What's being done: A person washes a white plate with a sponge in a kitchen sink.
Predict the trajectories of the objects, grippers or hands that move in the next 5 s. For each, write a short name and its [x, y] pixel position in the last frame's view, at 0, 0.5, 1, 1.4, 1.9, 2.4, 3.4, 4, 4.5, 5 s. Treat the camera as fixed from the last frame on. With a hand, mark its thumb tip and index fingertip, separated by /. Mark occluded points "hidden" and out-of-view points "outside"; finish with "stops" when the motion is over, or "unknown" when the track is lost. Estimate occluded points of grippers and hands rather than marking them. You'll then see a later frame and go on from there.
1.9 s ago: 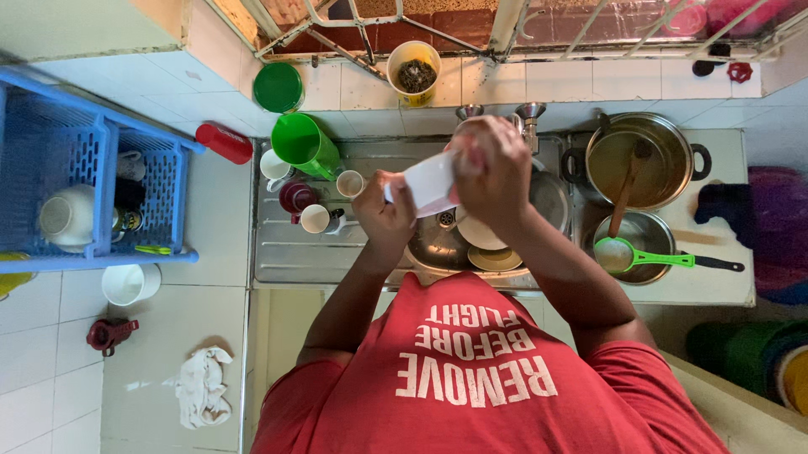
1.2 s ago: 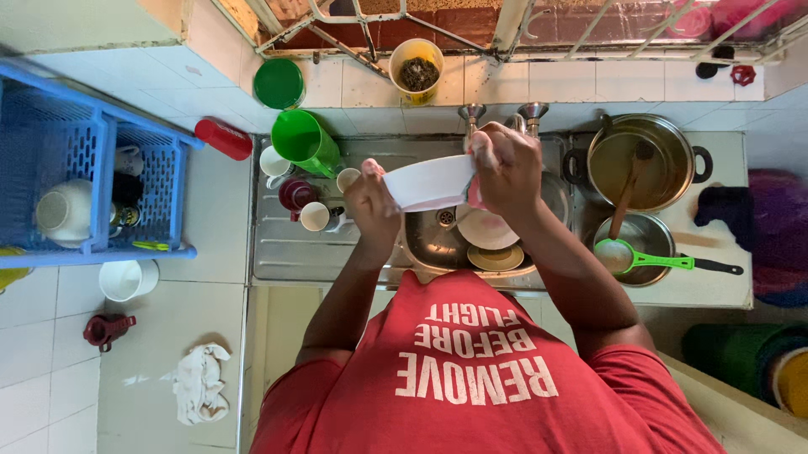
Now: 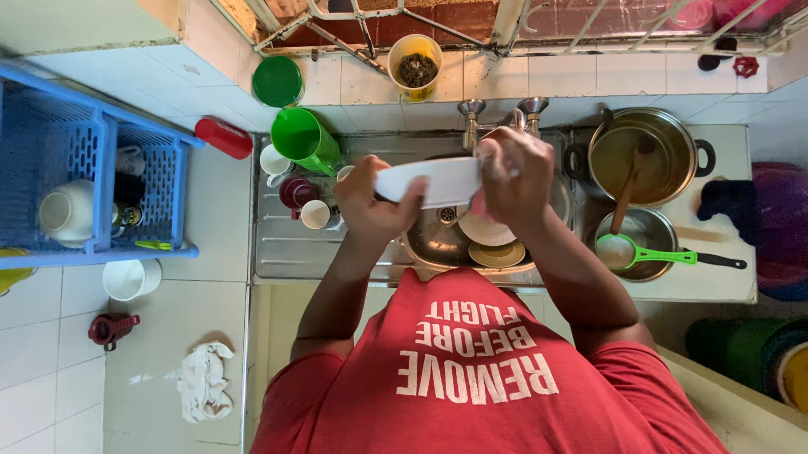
white deep plate: [429, 182] [421, 169] [445, 182] [437, 183] [448, 193] [431, 178] [436, 178] [434, 184] [445, 167] [441, 166]
pink sponge: [478, 199] [484, 196] [473, 201] [471, 203] [464, 213] [478, 194] [491, 196] [450, 195] [491, 185] [484, 184]
left hand: [425, 188]/[396, 186] [358, 168]/[381, 191] [444, 171]/[416, 188] [392, 158]/[404, 189] [436, 172]/[422, 198] [365, 151]/[381, 184] [365, 158]/[386, 192] [398, 153]/[413, 179] [414, 161]/[407, 172] [381, 137]/[394, 172]
right hand: [490, 151]/[481, 169] [500, 150]/[483, 159] [474, 156]/[475, 169] [488, 170]/[471, 162] [475, 175]/[473, 159] [505, 146]/[479, 161] [507, 144]/[485, 163] [454, 179]/[450, 166] [509, 134]/[491, 151] [499, 145]/[479, 151]

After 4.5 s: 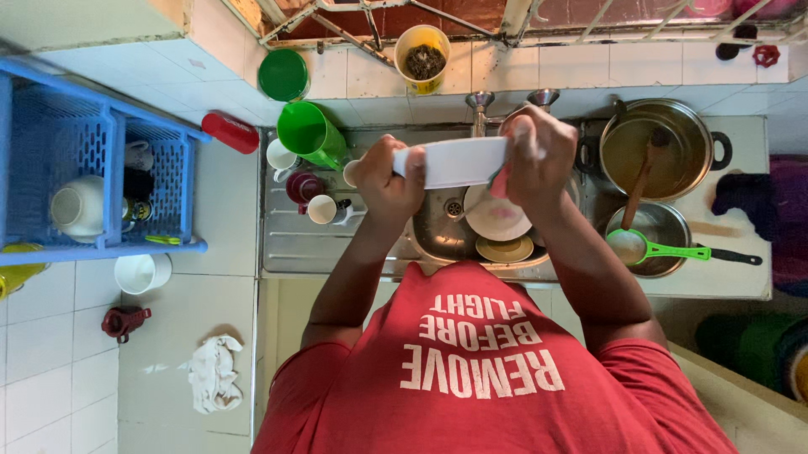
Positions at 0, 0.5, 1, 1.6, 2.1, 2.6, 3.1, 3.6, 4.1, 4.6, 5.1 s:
white deep plate: [453, 163] [448, 162] [468, 168] [459, 151] [457, 171] [486, 133] [459, 140] [443, 149] [447, 144] [467, 154] [461, 159]
pink sponge: [500, 182] [492, 180] [485, 193] [518, 169] [487, 138] [454, 106] [483, 125] [455, 189] [442, 187] [469, 141] [486, 127]
left hand: [421, 158]/[414, 168] [387, 133]/[401, 169] [446, 155]/[435, 179] [382, 135]/[401, 150] [447, 146]/[441, 178] [406, 117]/[436, 135] [398, 129]/[421, 142] [380, 140]/[403, 146] [381, 147]/[405, 142] [405, 138]/[429, 143] [406, 146]/[428, 150]
right hand: [519, 129]/[500, 146] [509, 140]/[487, 146] [496, 159]/[490, 157] [529, 109]/[511, 138] [460, 167]/[458, 159] [446, 154]/[443, 134] [486, 167]/[478, 146] [453, 191]/[456, 182] [427, 217]/[435, 210] [472, 163]/[468, 141] [476, 156]/[472, 138]

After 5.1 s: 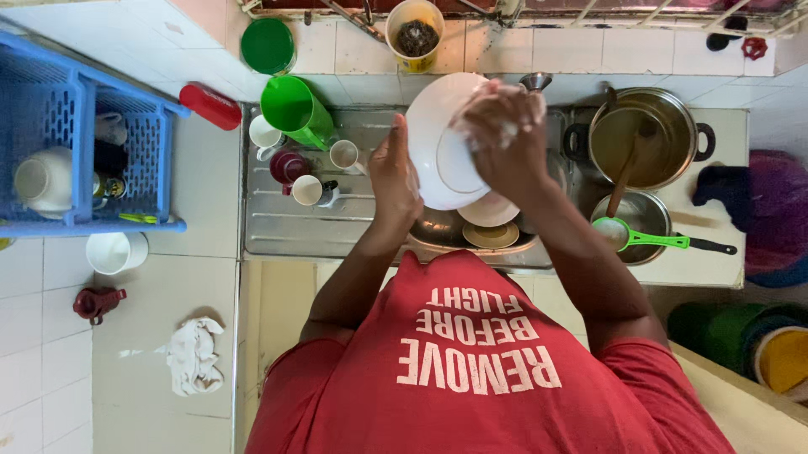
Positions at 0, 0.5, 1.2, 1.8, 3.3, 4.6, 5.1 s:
white deep plate: [454, 140] [447, 135] [465, 143] [466, 165] [456, 143] [451, 165] [456, 165]
pink sponge: [480, 108] [490, 119] [503, 108] [509, 138] [538, 154] [433, 194] [425, 200]
left hand: [398, 125]/[421, 130] [389, 112]/[415, 124] [424, 147]/[435, 164] [413, 168]/[428, 200] [408, 164]/[371, 138] [402, 190]/[394, 126] [399, 184]/[399, 128]
right hand: [469, 138]/[466, 119] [477, 149]/[475, 134] [499, 128]/[493, 114] [501, 162]/[502, 143] [508, 168]/[540, 146] [451, 205]/[448, 204] [436, 217]/[435, 209]

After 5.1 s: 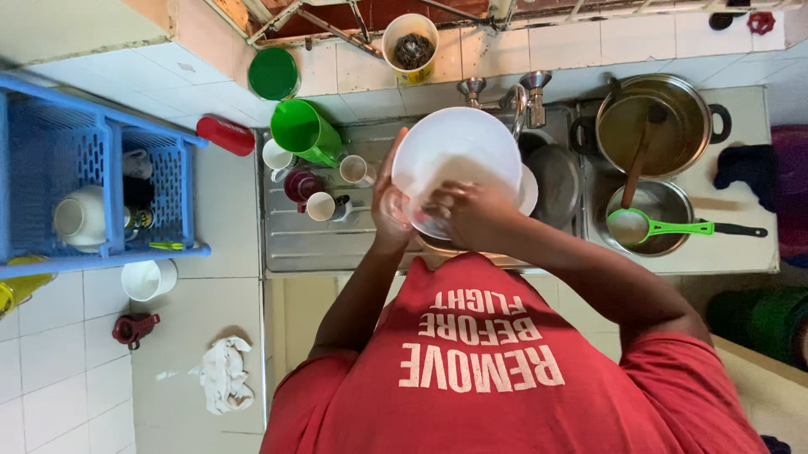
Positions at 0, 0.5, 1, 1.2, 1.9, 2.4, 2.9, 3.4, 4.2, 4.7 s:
white deep plate: [457, 172] [456, 176] [472, 179] [463, 177] [462, 169] [469, 167] [461, 154] [476, 150] [475, 155] [467, 173]
pink sponge: [429, 208] [428, 192] [450, 156] [449, 202] [454, 207] [446, 191] [521, 134] [545, 129] [543, 138] [506, 136]
left hand: [402, 195]/[399, 141] [405, 193]/[400, 146] [422, 202]/[415, 145] [409, 199]/[408, 141] [412, 170]/[408, 131] [414, 169]/[414, 137] [412, 179]/[405, 132] [414, 208]/[423, 182] [421, 202]/[424, 192] [410, 191]/[418, 178]
right hand: [441, 224]/[440, 216] [445, 207]/[443, 204] [468, 176]/[455, 169] [457, 222]/[449, 222] [469, 224]/[454, 223] [455, 207]/[447, 205] [521, 162]/[520, 107] [539, 142]/[541, 101] [539, 147]/[543, 108] [495, 167]/[511, 115]

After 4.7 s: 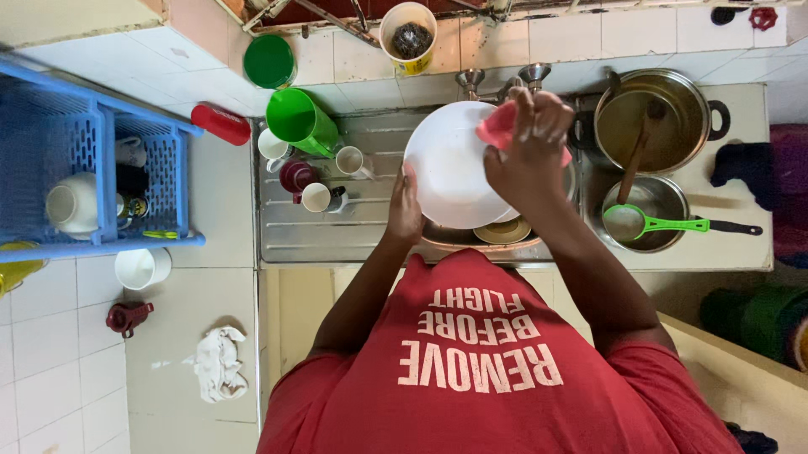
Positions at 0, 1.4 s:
pink sponge: [504, 126] [436, 204]
right hand: [492, 158]/[509, 104] [451, 226]/[440, 209]

